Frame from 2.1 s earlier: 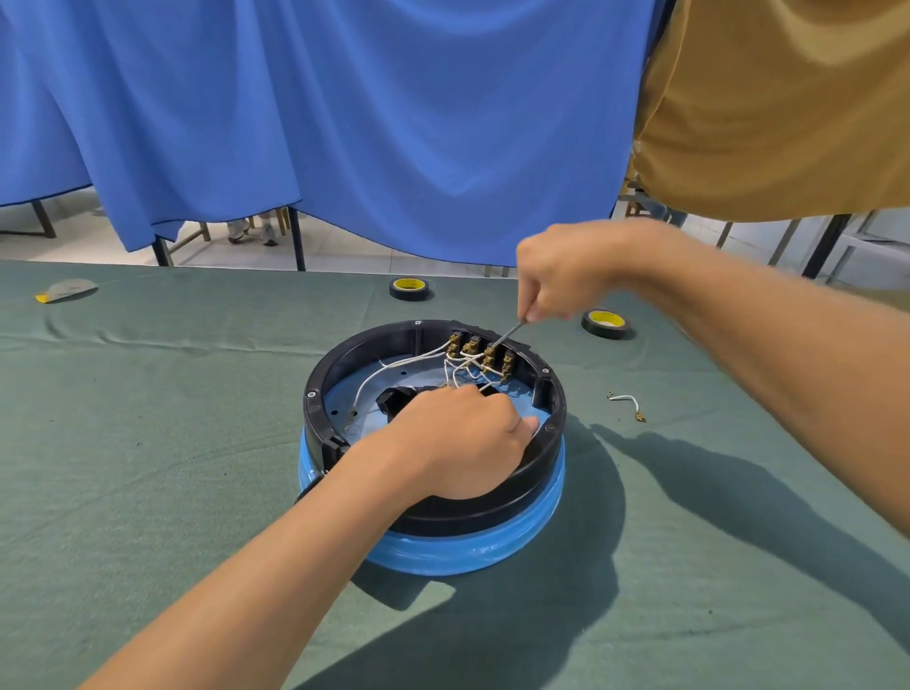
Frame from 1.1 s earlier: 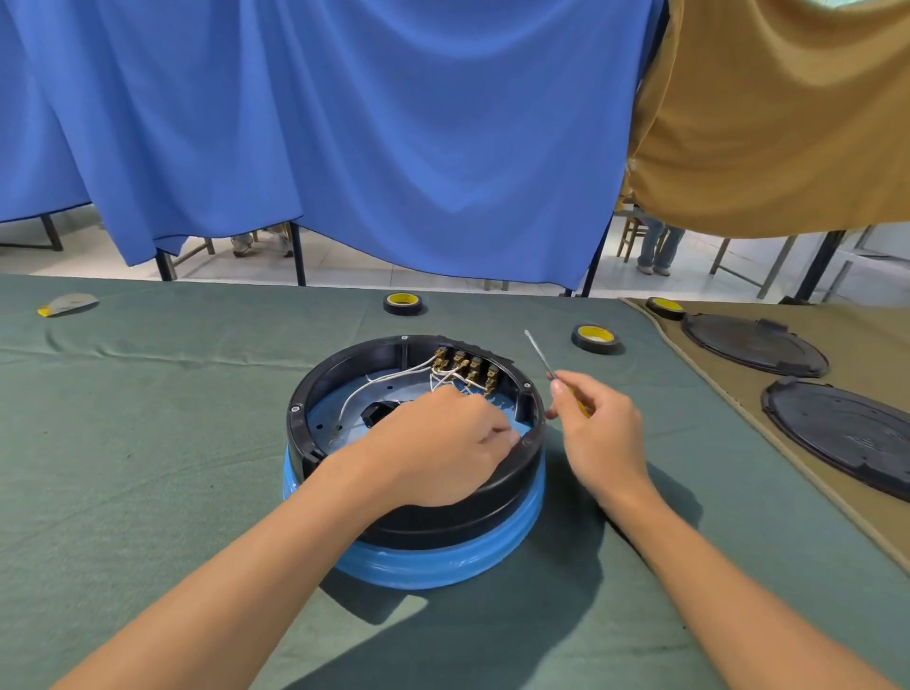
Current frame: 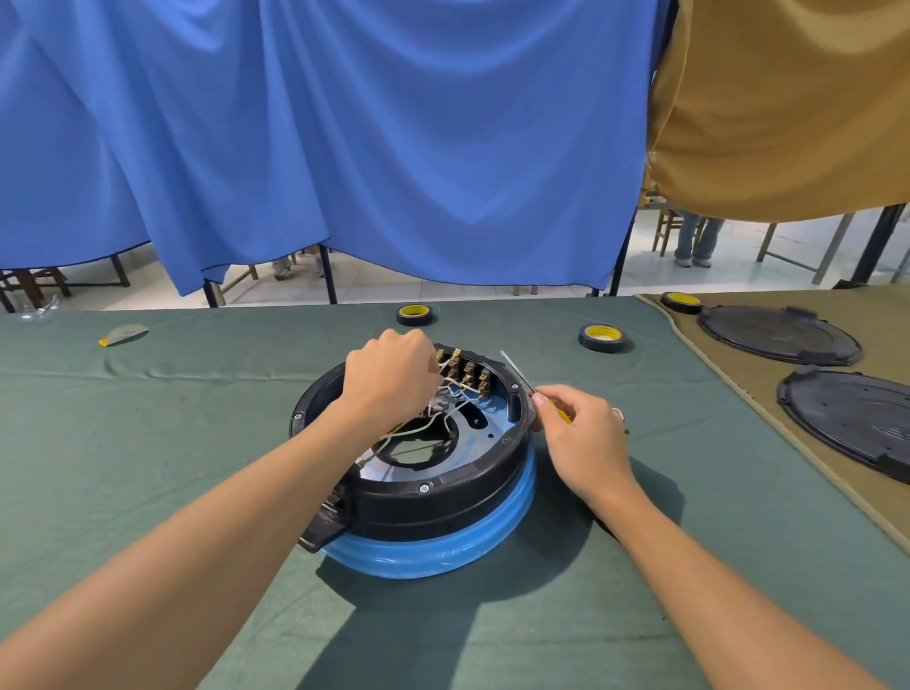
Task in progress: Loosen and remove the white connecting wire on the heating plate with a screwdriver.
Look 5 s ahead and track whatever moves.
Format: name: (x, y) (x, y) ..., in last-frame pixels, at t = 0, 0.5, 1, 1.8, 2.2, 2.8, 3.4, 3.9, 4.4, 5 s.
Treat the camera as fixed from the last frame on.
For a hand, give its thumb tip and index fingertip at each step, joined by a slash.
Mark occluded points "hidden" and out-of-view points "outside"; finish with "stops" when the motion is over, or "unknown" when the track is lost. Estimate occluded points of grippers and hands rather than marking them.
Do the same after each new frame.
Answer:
black and blue electric cooker base: (415, 458) (415, 458) (415, 458) (407, 457) (393, 458) (387, 442) (370, 444) (365, 446) (363, 451) (358, 454)
yellow-handled screwdriver: (539, 394) (631, 317) (619, 334) (696, 369) (670, 400) (557, 367) (513, 359) (481, 369) (493, 364) (490, 364)
short white wire with brass terminals: (442, 378) (549, 328) (585, 336) (667, 375) (656, 417) (648, 420) (640, 424) stops
left hand: (433, 367)/(432, 371) (554, 327)/(548, 343) (593, 342)/(587, 355) (559, 413)/(523, 395) (521, 420)/(499, 388) (507, 443)/(511, 408) (505, 442)/(462, 434) (487, 467)/(425, 462) stops
right hand: (540, 391)/(526, 390) (584, 316)/(582, 321) (576, 370)/(584, 356) (678, 368)/(676, 372) (656, 409)/(661, 424) (560, 359)/(553, 380) (517, 353)/(519, 365) (499, 351)/(497, 357) (505, 356)/(515, 366) (504, 358)/(496, 367)

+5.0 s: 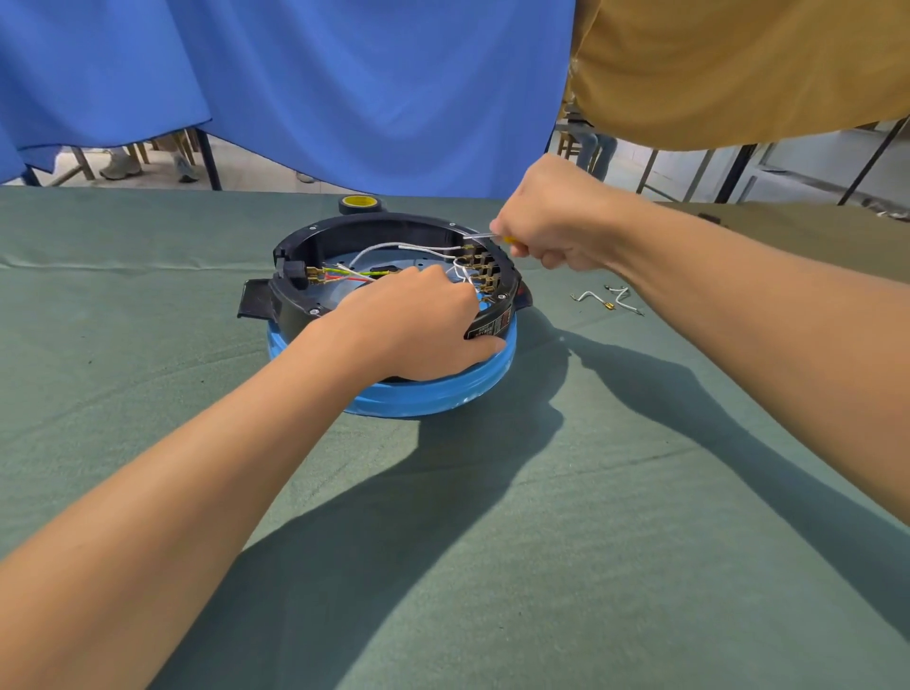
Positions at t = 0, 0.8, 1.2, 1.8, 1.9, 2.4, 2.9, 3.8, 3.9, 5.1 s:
yellow-handled screwdriver: (496, 235) (503, 238) (489, 243) (501, 238) (497, 246) (494, 250) (488, 252) (492, 239) (486, 240) (498, 245)
left hand: (504, 333)/(447, 325) (503, 331)/(443, 327) (500, 330)/(441, 327) (502, 332)/(442, 325) (503, 330)/(443, 325) (504, 333)/(445, 324) (501, 331)/(443, 324) (476, 254)/(435, 281) (461, 263)/(433, 266) (455, 288)/(418, 300)
right hand: (511, 228)/(504, 237) (518, 228)/(524, 243) (515, 218)/(521, 220) (523, 227)/(518, 238) (519, 234)/(524, 254) (533, 248)/(528, 276) (505, 258)/(515, 272) (512, 222)/(521, 232) (509, 216)/(512, 217) (525, 236)/(526, 260)

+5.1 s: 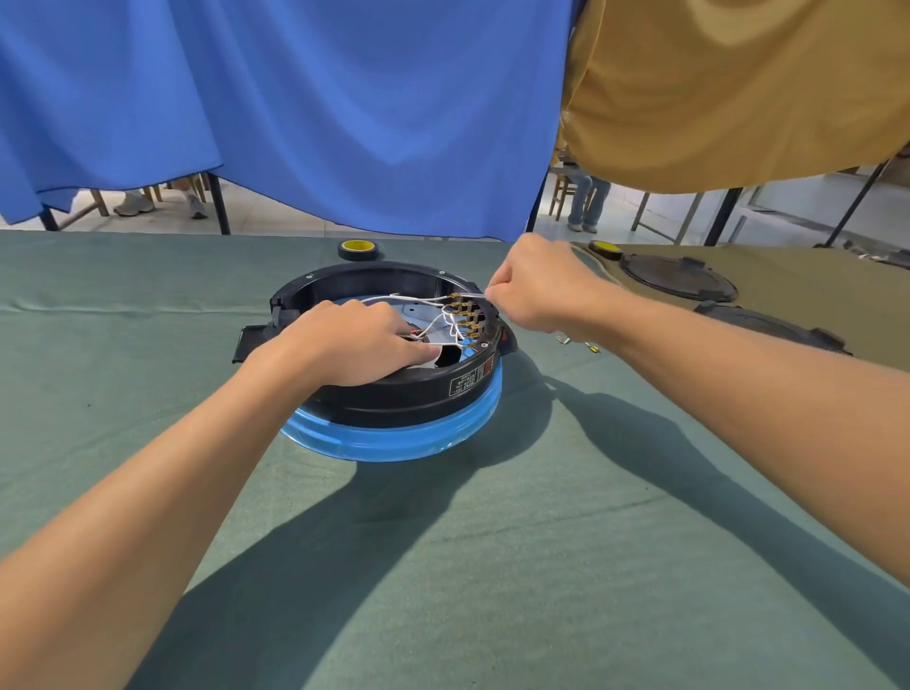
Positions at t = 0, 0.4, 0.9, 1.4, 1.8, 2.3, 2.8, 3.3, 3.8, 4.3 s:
yellow-handled screwdriver: (483, 294) (495, 303) (484, 299) (484, 301) (537, 321) (528, 322) (534, 320) (578, 313) (608, 311) (576, 327)
long white wire with brass terminals: (397, 296) (397, 296) (397, 296) (397, 296) (397, 296) (437, 311) (451, 296) (534, 246) (587, 285) (556, 343)
left hand: (441, 336)/(407, 345) (442, 337)/(402, 349) (442, 337)/(401, 342) (442, 336)/(402, 349) (436, 333)/(405, 359) (416, 305)/(415, 300) (408, 285)/(396, 295) (512, 219)/(507, 236) (543, 255)/(538, 268) (529, 313)/(497, 288)
right hand: (508, 287)/(509, 309) (506, 302)/(497, 309) (499, 298)/(517, 330) (503, 293)/(494, 322) (544, 320)/(527, 339) (537, 319)/(521, 341) (542, 319)/(529, 347) (558, 305)/(560, 310) (584, 308)/(591, 298) (565, 323)/(564, 337)

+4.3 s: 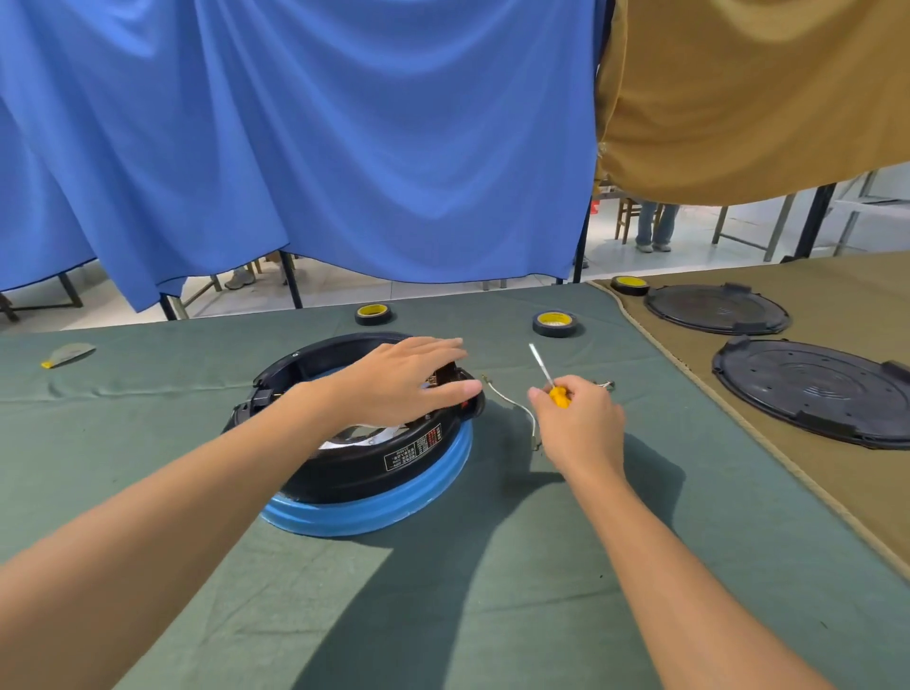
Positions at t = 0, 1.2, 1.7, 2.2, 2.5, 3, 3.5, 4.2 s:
black and blue electric cooker base: (361, 434) (353, 512) (375, 514) (380, 526) (378, 529) stops
yellow-handled screwdriver: (553, 386) (459, 392) (466, 390) (452, 403) (452, 401) (446, 387) (455, 387) (452, 403)
left hand: (475, 383)/(467, 351) (393, 383)/(403, 371) (380, 377)/(396, 367) (371, 393)/(391, 375) (376, 413)/(395, 371) (379, 408)/(399, 384) (378, 407)/(397, 377) (369, 409)/(391, 373)
right hand: (539, 382)/(544, 396) (444, 422)/(435, 400) (452, 396)/(448, 399) (443, 411)/(439, 410) (435, 406)/(424, 400) (440, 396)/(424, 395) (446, 394)/(432, 394) (435, 407)/(418, 413)

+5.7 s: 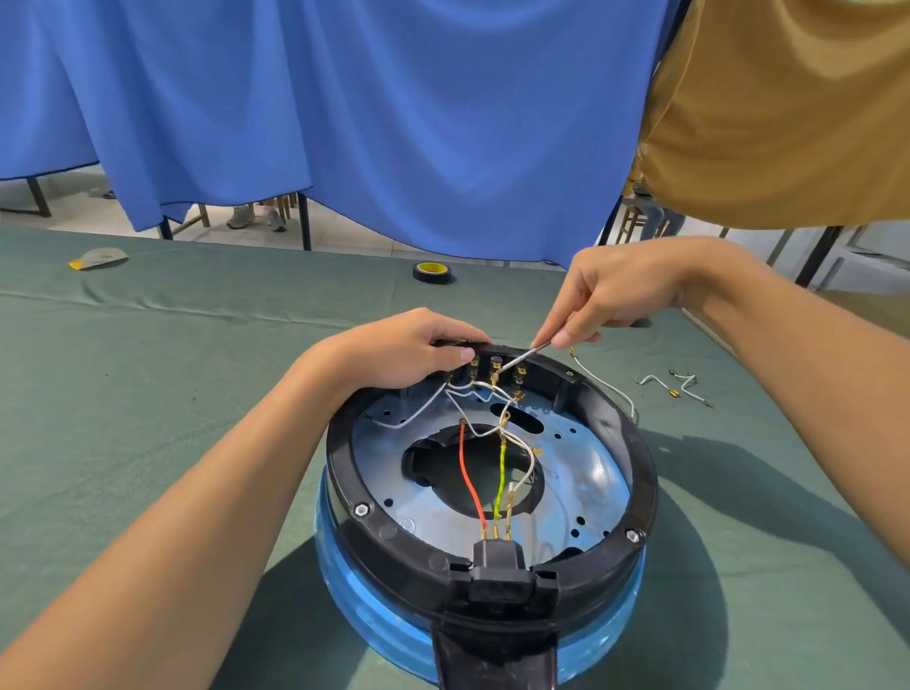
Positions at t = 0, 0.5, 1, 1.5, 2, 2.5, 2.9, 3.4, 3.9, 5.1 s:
yellow-handled screwdriver: (547, 344) (547, 349) (557, 341) (542, 345) (565, 355) (558, 341) (557, 344) (565, 362) (566, 362) (539, 353)
right hand: (550, 346)/(532, 349) (553, 355)/(532, 356) (547, 355)/(527, 357) (546, 350)/(526, 353) (549, 365)/(524, 365) (548, 353)/(525, 358) (554, 356)/(534, 360) (553, 370)/(524, 371) (552, 378)/(524, 380) (524, 353)/(492, 355)

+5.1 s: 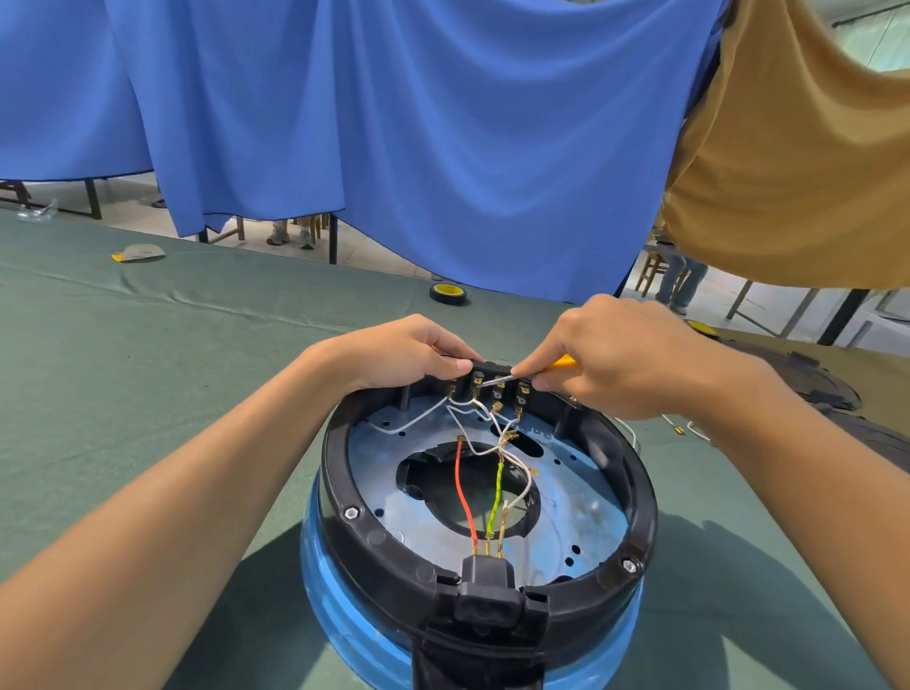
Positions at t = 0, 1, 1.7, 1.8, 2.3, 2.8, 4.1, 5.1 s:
yellow-handled screwdriver: (542, 370) (543, 379) (537, 343) (533, 345) (540, 347) (541, 345) (534, 335) (510, 339)
right hand: (526, 369)/(495, 369) (530, 385)/(495, 379) (532, 359)/(515, 363) (532, 358)/(514, 363) (522, 342)/(541, 327) (542, 317)/(567, 312) (537, 305)/(560, 297) (501, 297)/(537, 298)

